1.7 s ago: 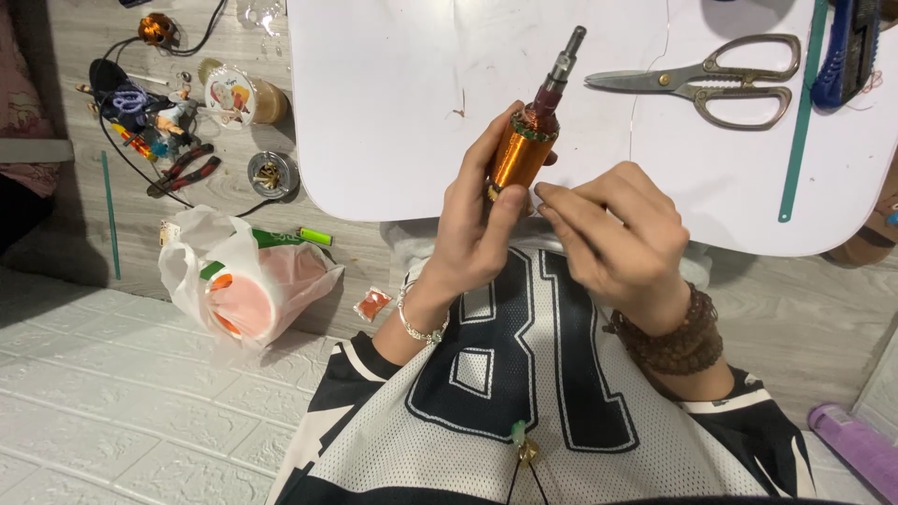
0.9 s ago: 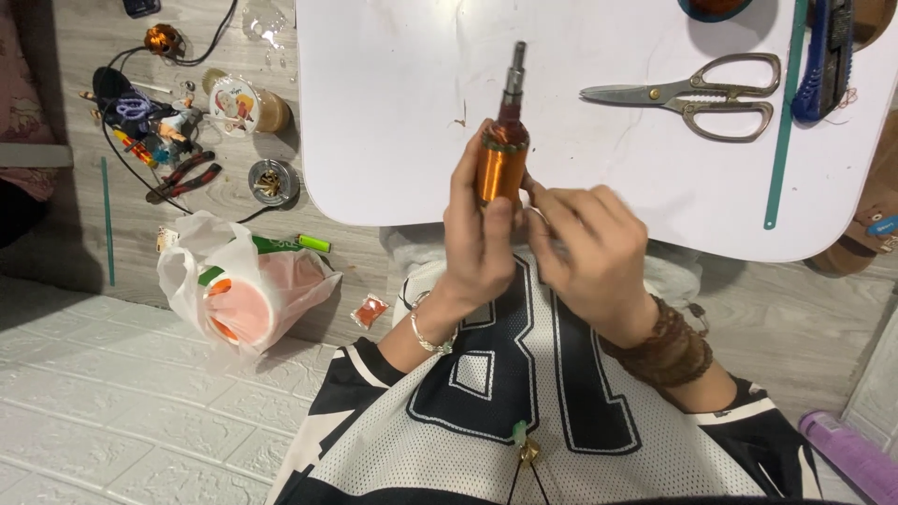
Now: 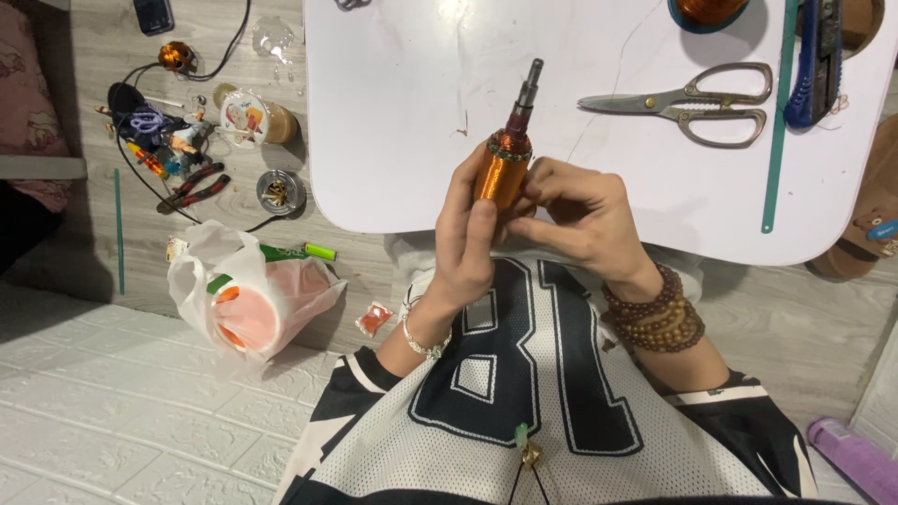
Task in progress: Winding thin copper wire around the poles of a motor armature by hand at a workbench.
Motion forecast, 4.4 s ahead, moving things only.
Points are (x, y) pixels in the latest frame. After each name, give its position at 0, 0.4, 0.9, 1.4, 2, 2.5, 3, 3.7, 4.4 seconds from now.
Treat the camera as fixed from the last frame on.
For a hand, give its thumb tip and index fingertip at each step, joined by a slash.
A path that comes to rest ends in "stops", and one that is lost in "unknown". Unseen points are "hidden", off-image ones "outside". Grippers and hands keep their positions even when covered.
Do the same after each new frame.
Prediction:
copper-wound motor armature: (504, 166) (493, 158) (500, 163) (501, 167) (499, 169) (505, 158) (509, 162) (514, 154) (500, 142)
thin copper wire strand: (516, 219) (533, 203) (539, 193) (526, 201) (526, 199) (528, 185) (526, 186) (523, 183) (500, 179)
left hand: (477, 201)/(486, 138) (473, 199)/(484, 137) (471, 191)/(504, 141) (482, 202)/(507, 147) (493, 200)/(511, 147) (494, 184)/(509, 139) (504, 202)/(516, 142) (492, 173)/(508, 117) (469, 168)/(486, 120)
right hand: (506, 225)/(515, 212) (538, 190)/(537, 196) (550, 183)/(545, 187) (519, 214)/(524, 201) (522, 195)/(527, 203) (528, 178)/(531, 186) (524, 180)/(527, 188) (520, 177)/(523, 183) (498, 169)/(504, 179)

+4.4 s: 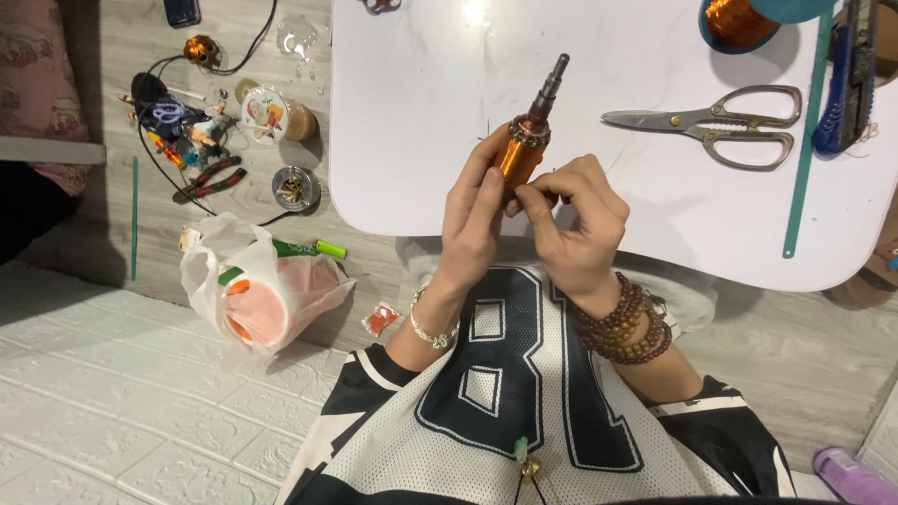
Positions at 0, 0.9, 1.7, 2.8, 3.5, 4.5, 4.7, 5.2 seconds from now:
copper-wound motor armature: (523, 151) (526, 163) (526, 157) (525, 169) (520, 164) (518, 165) (510, 169) (514, 161)
thin copper wire strand: (522, 189) (533, 193) (537, 188) (540, 193) (535, 194) (528, 195) stops
left hand: (491, 177)/(511, 129) (499, 185)/(515, 137) (499, 186)/(513, 129) (496, 196)/(519, 151) (509, 204)/(516, 148) (498, 187)/(518, 144) (473, 178)/(510, 142) (508, 199)/(516, 142)
right hand: (521, 179)/(526, 189) (532, 185)/(536, 195) (538, 184)/(541, 190) (542, 187)/(542, 195) (534, 187)/(535, 198) (523, 191)/(528, 198) stops

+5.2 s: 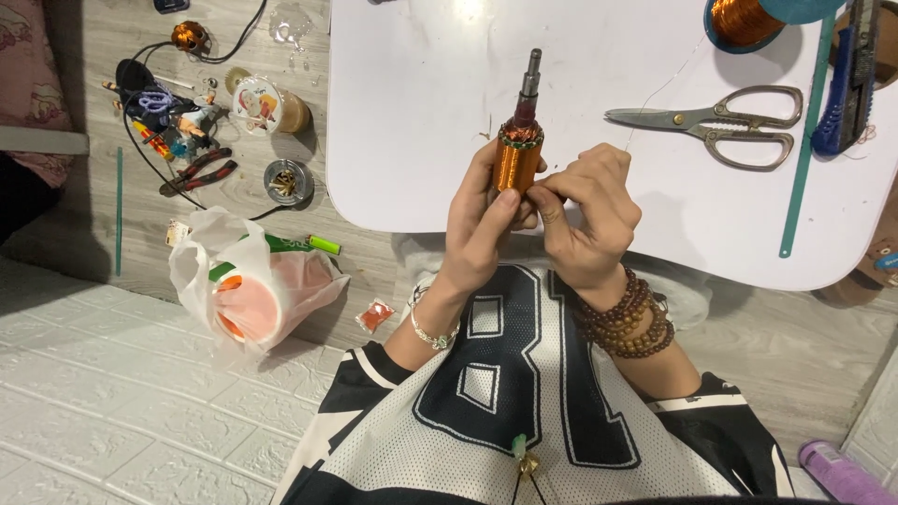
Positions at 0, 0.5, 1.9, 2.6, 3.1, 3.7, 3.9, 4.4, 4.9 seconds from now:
copper-wound motor armature: (518, 157) (518, 158) (507, 142) (487, 136) (464, 155) (440, 158) stops
thin copper wire strand: (532, 188) (535, 188) (605, 118) (597, 112) (575, 111) (564, 122) (570, 118) (553, 127) (549, 128)
left hand: (512, 196)/(519, 138) (496, 182)/(525, 135) (511, 175)/(514, 123) (489, 171)/(502, 128) (476, 185)/(471, 141) (447, 187)/(448, 141) stops
right hand: (528, 183)/(533, 190) (538, 180)/(539, 189) (634, 111)/(608, 112) (609, 116)/(602, 115) (603, 87)/(590, 87) (623, 71)/(610, 73) (642, 93)/(614, 82) (552, 125)/(552, 118) (553, 127)/(545, 129)

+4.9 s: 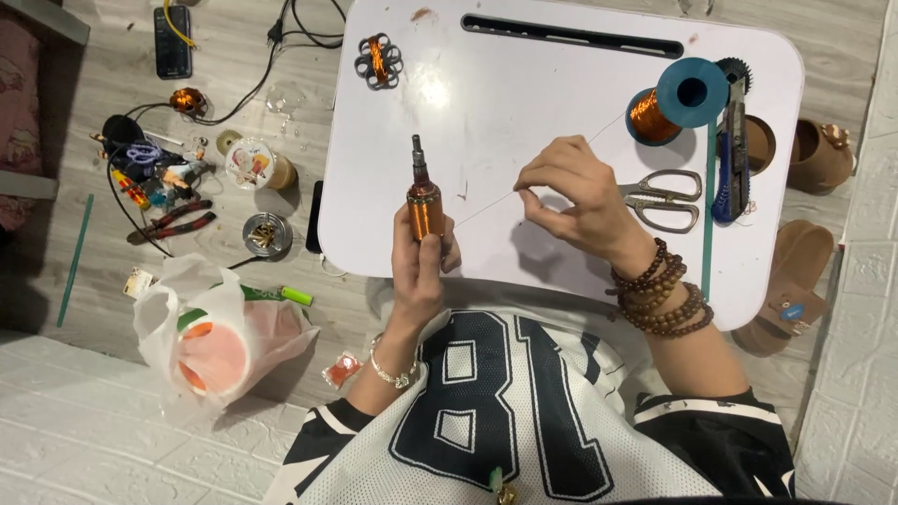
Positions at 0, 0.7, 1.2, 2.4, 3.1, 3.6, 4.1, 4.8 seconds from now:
copper-wound motor armature: (425, 210) (440, 203) (447, 201) (460, 196) (467, 198) (466, 195) (465, 192) (474, 202)
thin copper wire strand: (516, 189) (468, 227) (469, 222) (481, 229) (490, 233) (499, 237) (499, 234) (490, 222)
left hand: (429, 239)/(433, 199) (444, 229)/(449, 191) (444, 228)/(459, 191) (448, 225)/(448, 179) (458, 230)/(445, 182) (470, 227)/(445, 173) (467, 226)/(444, 170) (463, 232)/(464, 177)
right hand: (520, 189)/(513, 190) (472, 227)/(473, 226) (469, 218)/(470, 221) (483, 225)/(485, 228) (491, 229)/(492, 232) (500, 234)/(502, 235) (502, 231)/(505, 232) (489, 220)/(490, 218)

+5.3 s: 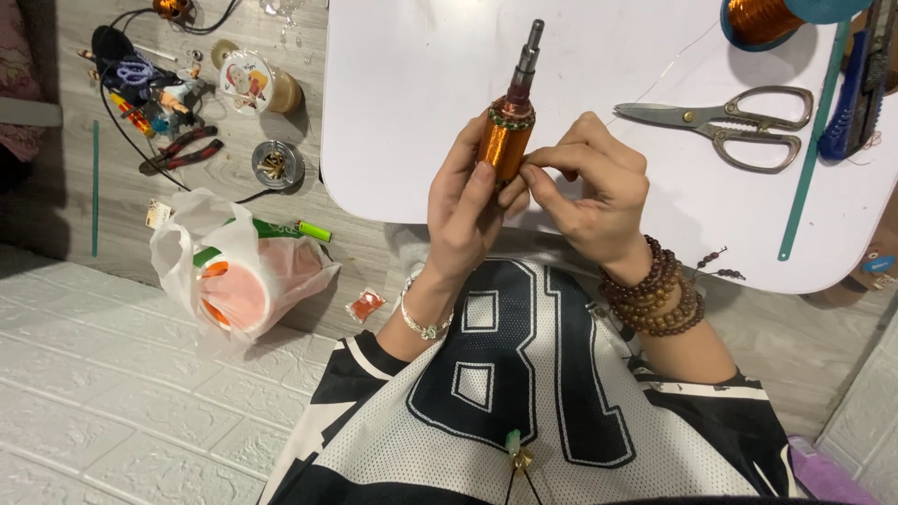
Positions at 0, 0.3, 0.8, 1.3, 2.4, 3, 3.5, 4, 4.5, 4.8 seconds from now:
copper-wound motor armature: (507, 137) (511, 133) (507, 132) (506, 132) (510, 129) (507, 121) (511, 121) (508, 120) stops
thin copper wire strand: (525, 163) (523, 164) (524, 166) (527, 159) (531, 151) (526, 151) (527, 147) (535, 144) (532, 154) (534, 153)
left hand: (487, 169)/(499, 111) (486, 165)/(502, 99) (481, 161)/(496, 106) (490, 160)/(511, 112) (495, 158)/(509, 101) (495, 148)/(509, 103) (487, 142)/(511, 104) (498, 150)/(511, 109) (485, 148)/(508, 108) (486, 151)/(510, 111)
right hand: (522, 162)/(524, 162) (521, 161)/(526, 160) (521, 159)/(524, 166) (526, 155)/(526, 164) (529, 150)/(532, 154) (520, 150)/(527, 153) (520, 145)/(532, 147) (532, 142)/(547, 143) (529, 150)/(535, 158) (531, 149)/(535, 160)

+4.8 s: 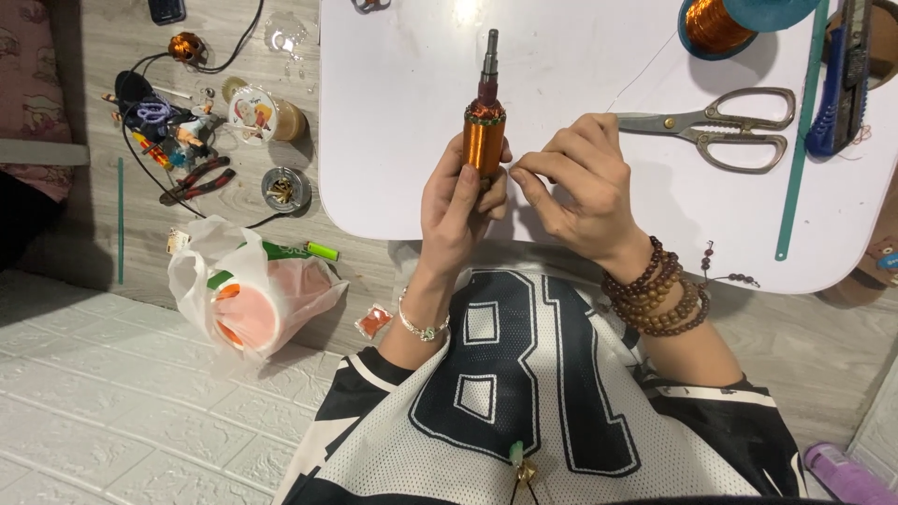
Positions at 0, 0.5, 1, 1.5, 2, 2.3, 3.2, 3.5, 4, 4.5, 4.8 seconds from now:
copper-wound motor armature: (484, 137) (488, 138) (487, 147) (487, 150) (487, 147) (489, 148) (489, 142) (491, 146) (488, 146) (491, 149) (500, 159)
thin copper wire strand: (514, 167) (512, 164) (513, 165) (512, 168) (512, 168) (509, 166) (513, 167) (513, 169) (510, 172) (513, 175) (520, 193)
left hand: (469, 168)/(491, 128) (462, 171)/(496, 125) (472, 185)/(493, 132) (478, 190)/(493, 134) (477, 188)/(493, 136) (471, 179)/(496, 129) (480, 176)/(497, 122) (487, 186)/(496, 125) (487, 183)/(495, 124) (483, 186)/(495, 125) (492, 200)/(492, 133)
right hand: (510, 164)/(515, 174) (509, 161)/(514, 168) (509, 164)/(514, 171) (510, 166)/(515, 173) (509, 167)/(513, 173) (507, 165)/(511, 171) (511, 166)/(513, 175) (511, 170)/(511, 178) (506, 171)/(510, 178) (508, 173)/(512, 180) (515, 191)/(520, 193)

